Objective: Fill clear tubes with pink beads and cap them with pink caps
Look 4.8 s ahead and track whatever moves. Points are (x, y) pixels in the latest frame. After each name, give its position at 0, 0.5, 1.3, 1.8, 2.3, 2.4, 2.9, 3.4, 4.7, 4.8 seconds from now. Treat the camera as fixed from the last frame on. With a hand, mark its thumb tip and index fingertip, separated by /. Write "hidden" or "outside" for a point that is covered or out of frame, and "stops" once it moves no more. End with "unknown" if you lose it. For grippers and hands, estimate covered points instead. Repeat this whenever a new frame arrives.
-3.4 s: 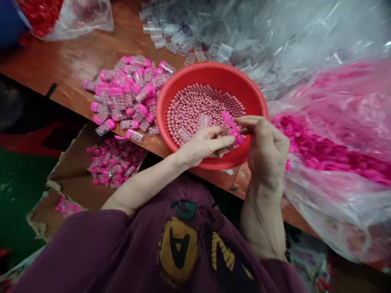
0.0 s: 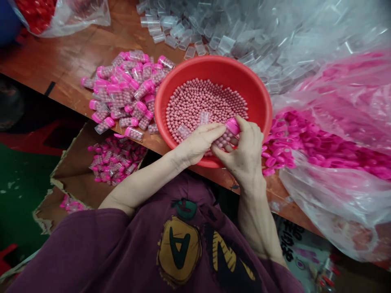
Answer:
clear plastic tube: (204, 118) (204, 118) (202, 107) (216, 102) (239, 124) (243, 116) (234, 118) (215, 128) (213, 124) (212, 123)
pink flip cap: hidden hidden hidden hidden hidden (276, 136) (245, 95) (218, 115) (216, 107) (217, 106)
left hand: (231, 124)/(236, 132) (233, 131)/(237, 142) (200, 111)/(203, 111) (209, 108)/(209, 111) (233, 134)/(234, 131) (239, 128)/(236, 124) (243, 118)/(242, 117) (218, 130)/(221, 124) (225, 114)/(223, 120) (223, 113)/(221, 118)
right hand: (212, 143)/(231, 115) (214, 142)/(231, 124) (209, 108)/(210, 112) (286, 110)/(279, 109) (259, 139)/(261, 136) (270, 135)/(270, 130) (249, 104)/(250, 94) (228, 122)/(219, 117) (222, 112)/(219, 110) (226, 112)/(221, 109)

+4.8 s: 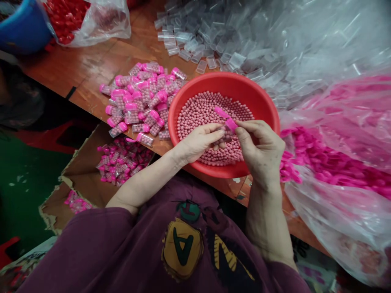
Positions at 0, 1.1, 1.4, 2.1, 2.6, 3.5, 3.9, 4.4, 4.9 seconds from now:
pink flip cap: (229, 121) (224, 124) (235, 136) (231, 126) (232, 129) hidden hidden hidden hidden
clear plastic tube: hidden hidden hidden hidden hidden (217, 135) (223, 134) (233, 134) (246, 133)
left hand: (234, 128)/(231, 132) (235, 131)/(230, 132) (241, 138)/(233, 141) (238, 129)/(231, 131) (232, 130)/(232, 140) (212, 141)/(213, 141) (212, 145)/(212, 137) (223, 146)/(224, 142) (251, 142)/(251, 136)
right hand: (236, 128)/(232, 125) (231, 135)/(224, 131) unknown

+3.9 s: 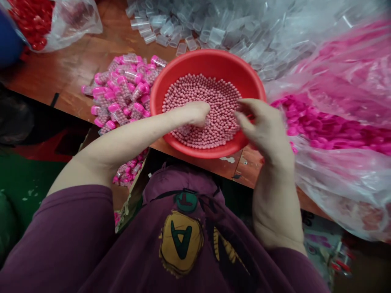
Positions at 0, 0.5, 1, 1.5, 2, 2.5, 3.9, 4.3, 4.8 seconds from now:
clear plastic tube: (211, 116) (219, 113) (230, 109) (215, 119) (209, 116) (208, 116) (208, 123) stops
pink flip cap: hidden hidden hidden (227, 104) (218, 103) (223, 100) (221, 121) (217, 114) (217, 113)
clear plastic tube: hidden hidden (281, 114) hidden hidden hidden (179, 124) stops
left hand: (201, 129)/(202, 121) (213, 128)/(215, 125) (235, 117)/(236, 111) (216, 112)/(226, 108) (211, 111)/(218, 113) (213, 111)/(214, 114) (230, 126)/(219, 125) (222, 115)/(218, 118) (219, 126)/(212, 111)
right hand: (235, 115)/(232, 100) (252, 137)/(251, 138) (281, 122)/(295, 108) (232, 101)/(234, 96) (223, 111)/(217, 103) (229, 104)/(223, 100) (236, 84)/(201, 86) (234, 96)/(219, 89) (209, 123)/(215, 109)

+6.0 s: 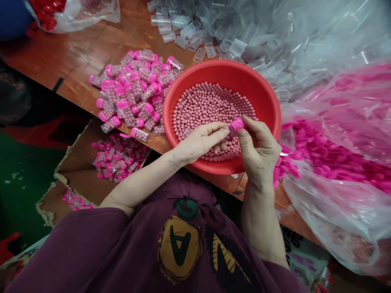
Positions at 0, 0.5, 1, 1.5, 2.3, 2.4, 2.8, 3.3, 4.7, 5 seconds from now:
clear plastic tube: (189, 132) (189, 132) (189, 132) (189, 132) (189, 132) (191, 134) (197, 125) (209, 109) hidden (248, 136)
left hand: (236, 128)/(236, 133) (233, 128)/(235, 132) (230, 130)/(233, 136) (242, 125)/(233, 134) (169, 81)/(174, 70) (189, 103)/(196, 102) (193, 107)/(200, 106) (210, 113)/(217, 108) (218, 142)/(218, 145) (239, 143)/(245, 141)
right hand: (239, 131)/(238, 117) (236, 131)/(233, 121) (237, 134)/(231, 123) (221, 142)/(232, 116) (198, 137)/(197, 132) (196, 135)/(195, 132) (205, 129)/(201, 131) (205, 119)/(208, 107) (262, 177)/(256, 171) (275, 167)/(270, 159)

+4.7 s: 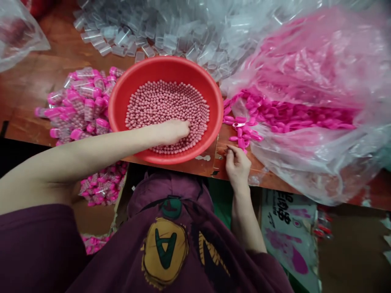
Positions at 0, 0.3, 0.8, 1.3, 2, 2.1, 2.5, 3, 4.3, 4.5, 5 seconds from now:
clear plastic tube: hidden (194, 118) (178, 123) (166, 136) (171, 130) (172, 129) (173, 125) (167, 129) (169, 131) (169, 132) (167, 134)
pink flip cap: hidden hidden hidden hidden hidden hidden (238, 107) (172, 111) (180, 112) (178, 111) (174, 116)
left hand: (180, 132)/(184, 135) (195, 127)/(200, 123) (183, 117)/(192, 114) (180, 123)/(179, 134) (170, 112)/(177, 116) (171, 113)/(180, 117) (167, 117)/(185, 109) (173, 114)/(180, 116) (176, 115)/(182, 121) stops
right hand: (228, 150)/(224, 147) (232, 137)/(228, 132) (211, 118)/(203, 109) (174, 138)/(178, 131) (234, 118)/(230, 111) (241, 119)/(238, 114) (241, 114)/(241, 114) (181, 116)/(176, 113) (183, 123)/(185, 113) (183, 122)/(181, 109) (182, 121)/(180, 120)

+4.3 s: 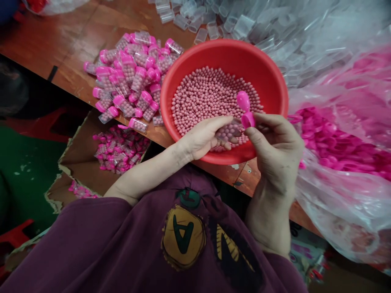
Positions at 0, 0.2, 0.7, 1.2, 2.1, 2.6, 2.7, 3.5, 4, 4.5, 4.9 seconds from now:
clear plastic tube: (230, 132) (230, 132) (228, 134) (229, 132) (231, 132) (234, 135) (230, 130) (238, 104) (223, 97) hidden hidden
pink flip cap: (247, 114) (245, 112) (237, 116) (239, 116) (239, 117) (246, 126) (242, 122) (248, 91) (228, 85) hidden hidden
left hand: (235, 114)/(241, 123) (237, 115)/(243, 125) (238, 115)/(241, 127) (233, 118)/(243, 128) (239, 121)/(242, 125) (252, 130)/(252, 127) (255, 130)/(251, 126) (257, 88)/(258, 92) (249, 81)/(233, 88) unknown
right hand: (246, 127)/(250, 116) (246, 126)/(251, 111) (245, 125)/(243, 122) (245, 123)/(245, 117) (245, 123)/(244, 120) (275, 99)/(240, 106) (264, 91)/(235, 97) (229, 113)/(244, 87) (208, 110)/(223, 79) (202, 128)/(197, 119) (296, 130)/(289, 123)

